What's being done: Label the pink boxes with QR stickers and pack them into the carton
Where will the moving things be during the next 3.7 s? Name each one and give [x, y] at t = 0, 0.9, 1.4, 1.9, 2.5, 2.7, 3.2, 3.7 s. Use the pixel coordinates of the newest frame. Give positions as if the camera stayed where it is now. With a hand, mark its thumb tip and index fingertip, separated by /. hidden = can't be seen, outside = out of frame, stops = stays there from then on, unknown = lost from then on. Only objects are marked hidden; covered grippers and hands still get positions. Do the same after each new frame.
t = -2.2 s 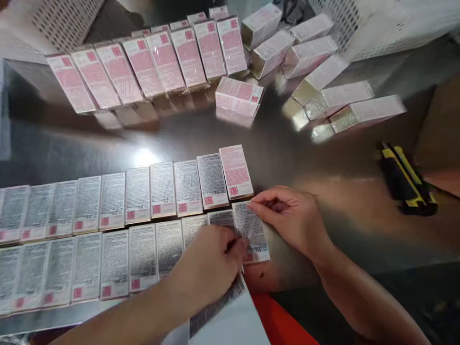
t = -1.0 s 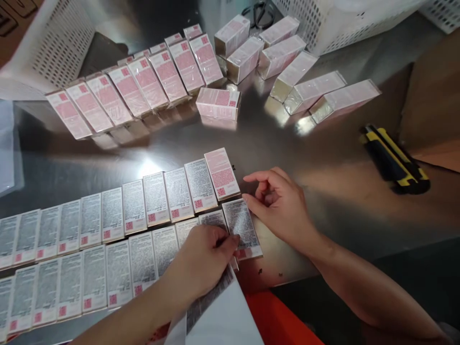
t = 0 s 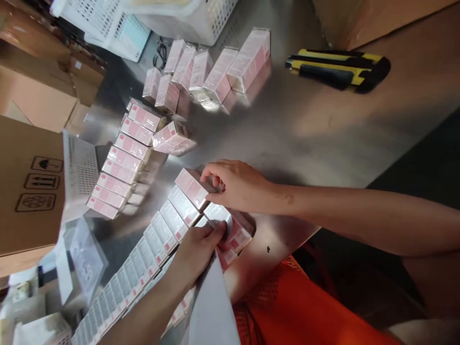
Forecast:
white label backing sheet: [212, 311] outside outside outside outside outside outside outside
left hand: [223, 220]/[221, 250] [201, 240]/[191, 275] [26, 311]/[70, 302] outside/[56, 340] outside outside outside outside
right hand: [211, 195]/[206, 184] [208, 208]/[204, 192] [196, 262]/[184, 248] outside outside outside outside outside

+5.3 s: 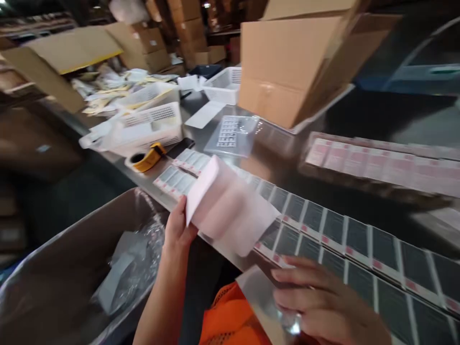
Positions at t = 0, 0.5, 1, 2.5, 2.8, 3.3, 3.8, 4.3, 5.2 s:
silver printed sticker: [262, 302] hidden hidden outside outside outside outside outside outside

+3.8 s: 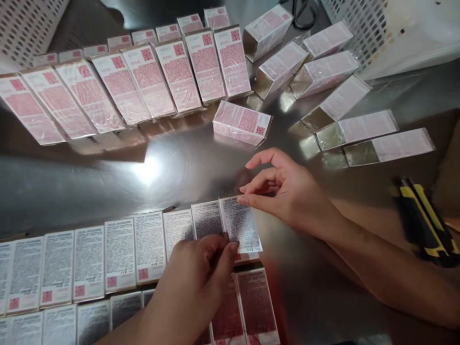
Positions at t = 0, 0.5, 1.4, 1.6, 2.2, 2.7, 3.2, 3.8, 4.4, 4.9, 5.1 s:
left hand: [237, 241]/[229, 273] [234, 238]/[224, 269] [233, 238]/[224, 268] [232, 240]/[223, 272] [232, 242]/[222, 274] [232, 243]/[222, 274] [231, 243]/[221, 272] [232, 241]/[221, 270] [234, 242]/[223, 268] stops
right hand: [236, 198]/[247, 170] [235, 199]/[247, 173] [238, 198]/[248, 175] [239, 199]/[247, 175] [239, 199]/[246, 178] [237, 198]/[246, 180] [238, 198]/[248, 179] [238, 199]/[247, 178] [241, 200]/[246, 177] [246, 192]/[250, 170] [238, 193]/[247, 173]

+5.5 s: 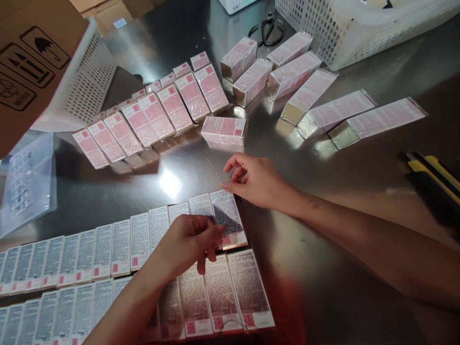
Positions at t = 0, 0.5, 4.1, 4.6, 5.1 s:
silver printed sticker: [227, 213] [227, 213] [359, 202] [359, 202] hidden
left hand: [230, 227]/[219, 246] [223, 222]/[209, 250] unknown

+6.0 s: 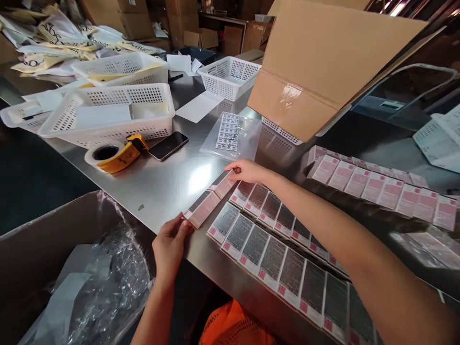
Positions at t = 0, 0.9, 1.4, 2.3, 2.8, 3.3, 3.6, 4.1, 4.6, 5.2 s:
pink box with silver label: [223, 223] [210, 218] [205, 214] stops
pink box with silver label: [241, 193] [232, 192] [227, 188] stops
pink box with silver label: [238, 236] [238, 236] [238, 236] [221, 228] [216, 225] stops
pink box with silver label: [256, 199] [256, 199] [256, 199] [243, 198] [237, 195] stops
pink box with silver label: [254, 248] [254, 248] [254, 248] [254, 248] [253, 247] [238, 242] [232, 239] [228, 236] stops
pink box with silver label: [270, 209] [270, 209] [270, 209] [270, 209] [268, 208] [252, 205] [253, 207] [246, 203] stops
pink box with silver label: [272, 262] [272, 262] [272, 262] [272, 262] [272, 262] [272, 262] [272, 262] [272, 262] [271, 262] [245, 251]
pink box with silver label: [285, 219] [285, 219] [285, 219] [285, 219] [285, 219] [285, 219] [285, 219] [285, 219] [287, 219] [262, 214]
left hand: [186, 219]/[181, 213] [192, 231]/[188, 231] [195, 226]/[182, 224] [209, 242]/[205, 243] [244, 270]/[230, 253] [222, 253]/[204, 257] [223, 255]/[199, 252] [227, 254]/[204, 242] [267, 297]/[276, 284] [236, 277]/[226, 274]

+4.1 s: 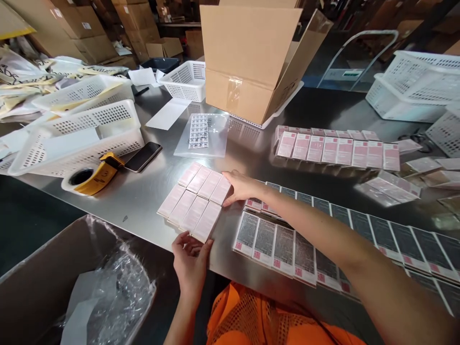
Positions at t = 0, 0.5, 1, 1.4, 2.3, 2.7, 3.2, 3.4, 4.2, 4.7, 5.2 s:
pink box with silver label: [246, 233] [247, 234] [223, 230] stops
pink box with silver label: [254, 202] [258, 195] [235, 196] stops
pink box with silver label: [264, 241] [264, 241] [264, 241] [263, 238] [235, 239] [233, 238] [231, 236] [236, 238] stops
pink box with silver label: [270, 203] [270, 203] [270, 203] [270, 200] [246, 203] [246, 202] [249, 201] stops
pink box with silver label: [284, 250] [284, 250] [284, 250] [284, 250] [284, 250] [284, 250] [284, 250] [284, 250] [253, 243] stops
pink box with silver label: [289, 206] [289, 206] [289, 206] [289, 206] [289, 206] [289, 206] [289, 206] [289, 206] [262, 206] stops
pink box with silver label: [305, 259] [305, 259] [305, 259] [305, 259] [305, 259] [305, 259] [305, 259] [305, 259] [305, 259] [308, 256] [297, 255]
left hand: [209, 238]/[188, 233] [249, 264]/[253, 251] [217, 253]/[208, 253] [262, 260]/[264, 251] [200, 265]/[174, 250] [173, 231]/[143, 228] unknown
right hand: [224, 208]/[220, 177] [259, 192]/[255, 183] [236, 185]/[237, 180] [275, 199]/[269, 191] [249, 231]/[237, 178] [245, 236]/[235, 180] [234, 267]/[219, 206] [261, 226]/[254, 185] [258, 197]/[264, 193] [298, 209]/[294, 203] [296, 211]/[292, 199]

